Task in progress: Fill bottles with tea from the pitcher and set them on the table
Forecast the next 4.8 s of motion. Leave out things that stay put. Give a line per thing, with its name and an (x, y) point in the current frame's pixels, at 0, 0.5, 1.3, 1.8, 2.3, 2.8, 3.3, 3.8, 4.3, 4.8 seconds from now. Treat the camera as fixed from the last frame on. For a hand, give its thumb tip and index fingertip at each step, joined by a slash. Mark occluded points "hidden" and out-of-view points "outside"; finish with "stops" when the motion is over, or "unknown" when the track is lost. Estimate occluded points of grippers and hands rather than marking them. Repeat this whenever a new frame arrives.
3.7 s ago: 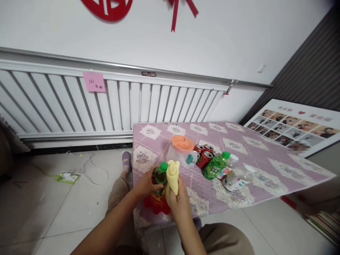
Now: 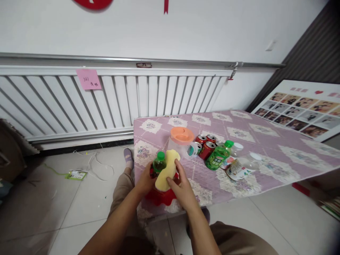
left hand: (163, 176)/(158, 161) (161, 176)/(157, 162) (157, 177)/(155, 166) (153, 175)/(155, 157) (161, 177)/(158, 165) (158, 179)/(163, 166) (160, 179)/(159, 166) (162, 181)/(163, 163) (159, 177)/(159, 158) (159, 177)/(159, 162)
right hand: (169, 176)/(175, 159) (165, 175)/(171, 163) (166, 173)/(173, 162) (166, 178)/(173, 167) (165, 175)/(174, 163) (167, 176)/(174, 166) (166, 177)/(173, 165) (169, 173)/(177, 162) (168, 177)/(173, 167) (166, 179)/(172, 167)

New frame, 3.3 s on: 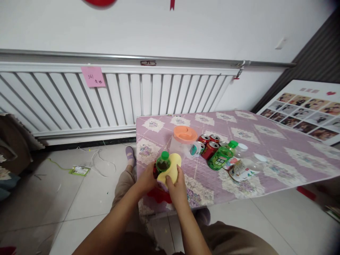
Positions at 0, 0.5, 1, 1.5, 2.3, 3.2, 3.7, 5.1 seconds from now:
green tea bottle with green cap: (163, 166) (163, 164) (163, 164) (162, 165) (163, 166) (159, 158) (152, 161) (233, 181)
folded yellow cloth: (171, 170) (173, 167) (170, 173) (169, 173) (175, 173) (165, 188) (197, 182) (203, 188)
left hand: (162, 177)/(161, 165) (164, 179)/(166, 161) (161, 175)/(162, 157) (161, 175)/(161, 160) (165, 176)/(163, 160) (161, 164)/(155, 153) (157, 167)/(148, 155) (201, 196)/(201, 185)
right hand: (168, 175)/(175, 164) (171, 171)/(179, 161) (170, 175)/(176, 166) (168, 177)/(174, 166) (173, 179)/(181, 168) (169, 182)/(165, 173) (197, 188)/(199, 173) (223, 188)/(234, 185)

